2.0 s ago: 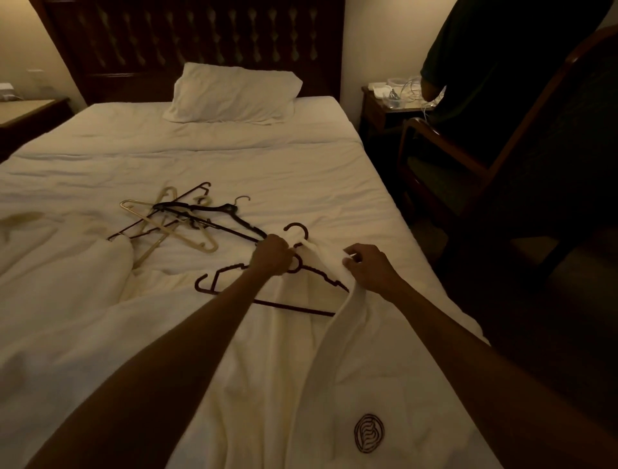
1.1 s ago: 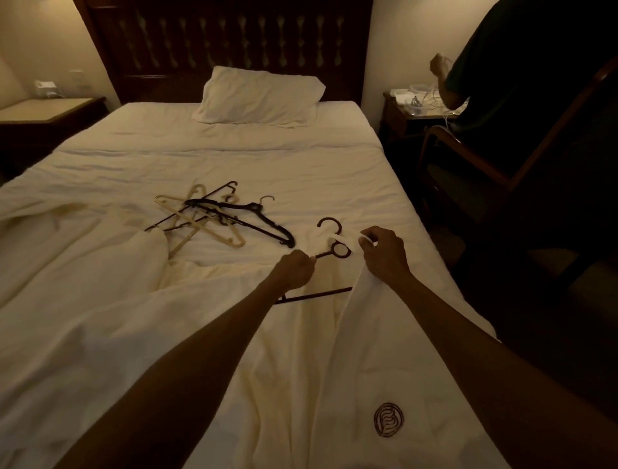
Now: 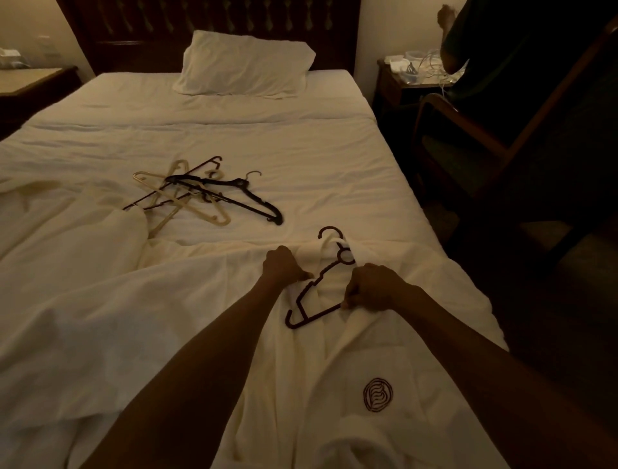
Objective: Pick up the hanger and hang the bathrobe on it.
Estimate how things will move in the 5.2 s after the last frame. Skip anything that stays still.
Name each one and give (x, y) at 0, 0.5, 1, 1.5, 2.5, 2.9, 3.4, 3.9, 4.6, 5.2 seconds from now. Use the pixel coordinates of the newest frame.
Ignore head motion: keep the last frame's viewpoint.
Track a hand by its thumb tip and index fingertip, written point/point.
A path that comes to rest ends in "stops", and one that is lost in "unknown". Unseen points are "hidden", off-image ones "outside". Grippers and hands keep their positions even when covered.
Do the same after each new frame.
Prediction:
dark red plastic hanger: (340, 271) (334, 267) (327, 254) (321, 252) stops
white bathrobe: (319, 387) (310, 391) (307, 379) (322, 361) (296, 444) outside outside outside hidden hidden
left hand: (316, 274)/(289, 262) (266, 257)/(264, 262) (281, 240)/(284, 242) (333, 218)/(328, 209) (297, 290)/(295, 286) outside outside/(234, 431) outside unknown
right hand: (339, 303)/(344, 297) (334, 297)/(338, 294) (355, 256)/(346, 247) (352, 240)/(367, 233) (333, 339)/(341, 338) outside/(366, 449) (429, 461)/(454, 414) outside unknown

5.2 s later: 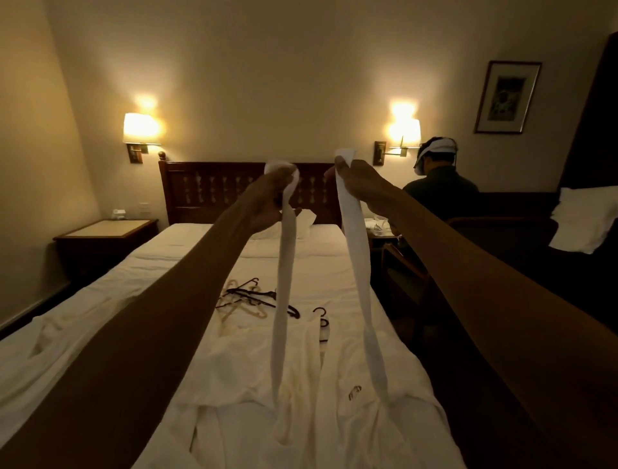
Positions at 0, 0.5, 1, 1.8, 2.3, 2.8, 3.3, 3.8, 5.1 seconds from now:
white bathrobe: (317, 411) (320, 408) (320, 411) (322, 413) (322, 411) (322, 416) (318, 427) (317, 415) (320, 417)
left hand: (297, 176)/(300, 181) (339, 221)/(340, 223) (325, 229)/(319, 249) (325, 278)/(318, 288) (335, 297)/(337, 295) (341, 283)/(339, 286) (244, 309)/(250, 309) (245, 377)/(230, 379) (240, 389)/(232, 405)
right hand: (337, 157)/(326, 179) (334, 186)/(337, 189) (328, 243)/(334, 231) (346, 266)/(350, 284) (368, 241)/(365, 244) (360, 280)/(348, 276) (402, 300)/(409, 312) (407, 373)/(419, 368) (407, 383)/(425, 379)

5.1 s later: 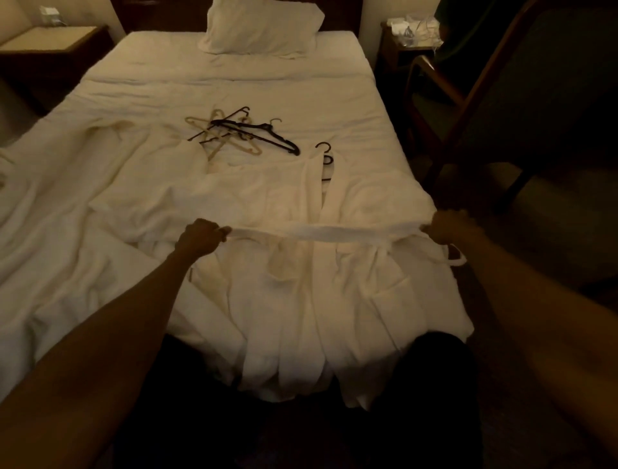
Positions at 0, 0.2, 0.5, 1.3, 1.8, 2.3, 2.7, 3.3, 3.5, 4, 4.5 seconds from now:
white bathrobe: (319, 253) (319, 254) (319, 252) (320, 257) (320, 257) (322, 257) (326, 255) (335, 255) stops
left hand: (230, 228)/(224, 242) (254, 242)/(245, 238) (296, 248)/(287, 236) (273, 241)/(268, 241) (289, 244)/(282, 243) (285, 236)/(276, 239) (288, 215)/(283, 214) (344, 203)/(360, 196) (335, 203)/(353, 197) (330, 195)/(320, 188) (318, 207)/(331, 206)
right hand: (419, 223)/(440, 220) (408, 232)/(427, 224) (376, 231)/(370, 222) (420, 236)/(423, 229) (388, 232)/(383, 231) (399, 222)/(417, 236) (388, 232)/(394, 236) (365, 147)/(361, 157) (356, 173)/(359, 184) (347, 184)/(355, 185) (356, 188)/(366, 211)

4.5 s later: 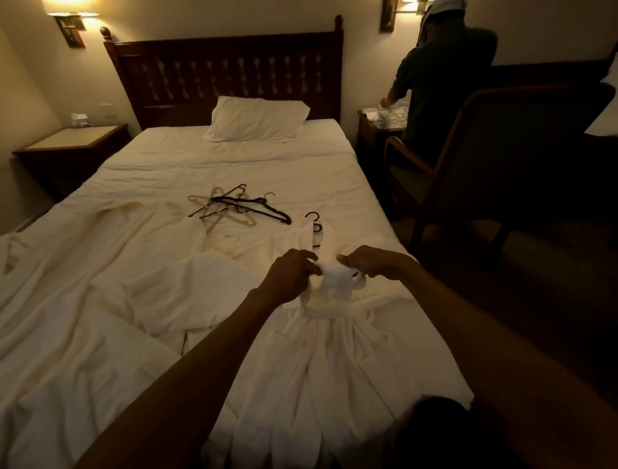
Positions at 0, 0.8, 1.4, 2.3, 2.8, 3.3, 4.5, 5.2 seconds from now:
dark red plastic hanger: (317, 231) (317, 231) (317, 231) (317, 231) (317, 231) (317, 231) (316, 160) outside
white bathrobe: (323, 324) (323, 319) (318, 326) (317, 324) (320, 322) (320, 322) (312, 218) outside
left hand: (305, 275)/(318, 273) (285, 262)/(278, 272) (249, 313)/(233, 315) (273, 316)/(264, 327) (288, 289)/(279, 295) (306, 234)/(305, 230) (315, 127)/(315, 128) outside
right hand: (338, 257)/(350, 276) (370, 254)/(406, 248) (398, 293)/(422, 295) (370, 299)/(373, 294) (353, 281)/(360, 280) (339, 240)/(343, 233) (331, 158)/(330, 163) outside

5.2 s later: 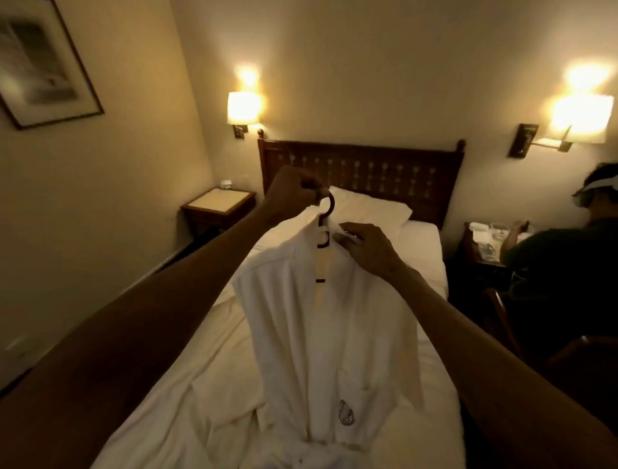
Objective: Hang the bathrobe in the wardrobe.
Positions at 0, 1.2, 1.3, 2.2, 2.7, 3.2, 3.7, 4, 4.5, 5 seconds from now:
dark red plastic hanger: (323, 248) outside outside hidden outside outside outside outside outside outside
white bathrobe: (323, 387) outside outside outside outside outside outside outside outside outside
left hand: (320, 195)/(322, 195) outside outside unknown
right hand: (336, 234)/(337, 227) outside outside outside outside outside outside outside outside outside

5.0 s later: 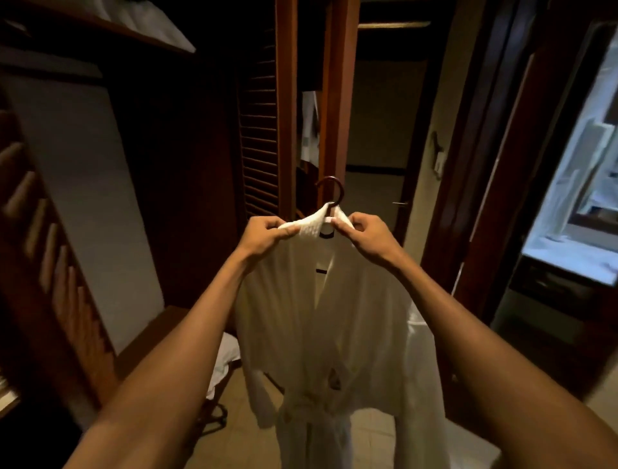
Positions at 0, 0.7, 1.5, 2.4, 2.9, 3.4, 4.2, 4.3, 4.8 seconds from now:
dark red plastic hanger: (325, 237) (235, 160) (165, 103) (149, 105) (158, 107) (162, 109) hidden hidden hidden
white bathrobe: (328, 358) (248, 244) (197, 176) (177, 174) (183, 175) (189, 175) (213, 171) stops
left hand: (297, 229)/(290, 237) (222, 153)/(219, 154) (170, 114)/(164, 109) (158, 113)/(155, 110) (165, 116)/(164, 112) (171, 119)/(167, 115) (144, 150)/(144, 151) (147, 160)/(147, 161) (156, 235)/(149, 236)
right hand: (333, 218)/(346, 236) (253, 159)/(263, 168) (176, 101)/(177, 105) (158, 104)/(162, 105) (168, 107)/(171, 107) (176, 112)/(180, 110) (158, 136)/(158, 134) (159, 147)/(163, 146) (146, 235)/(148, 235)

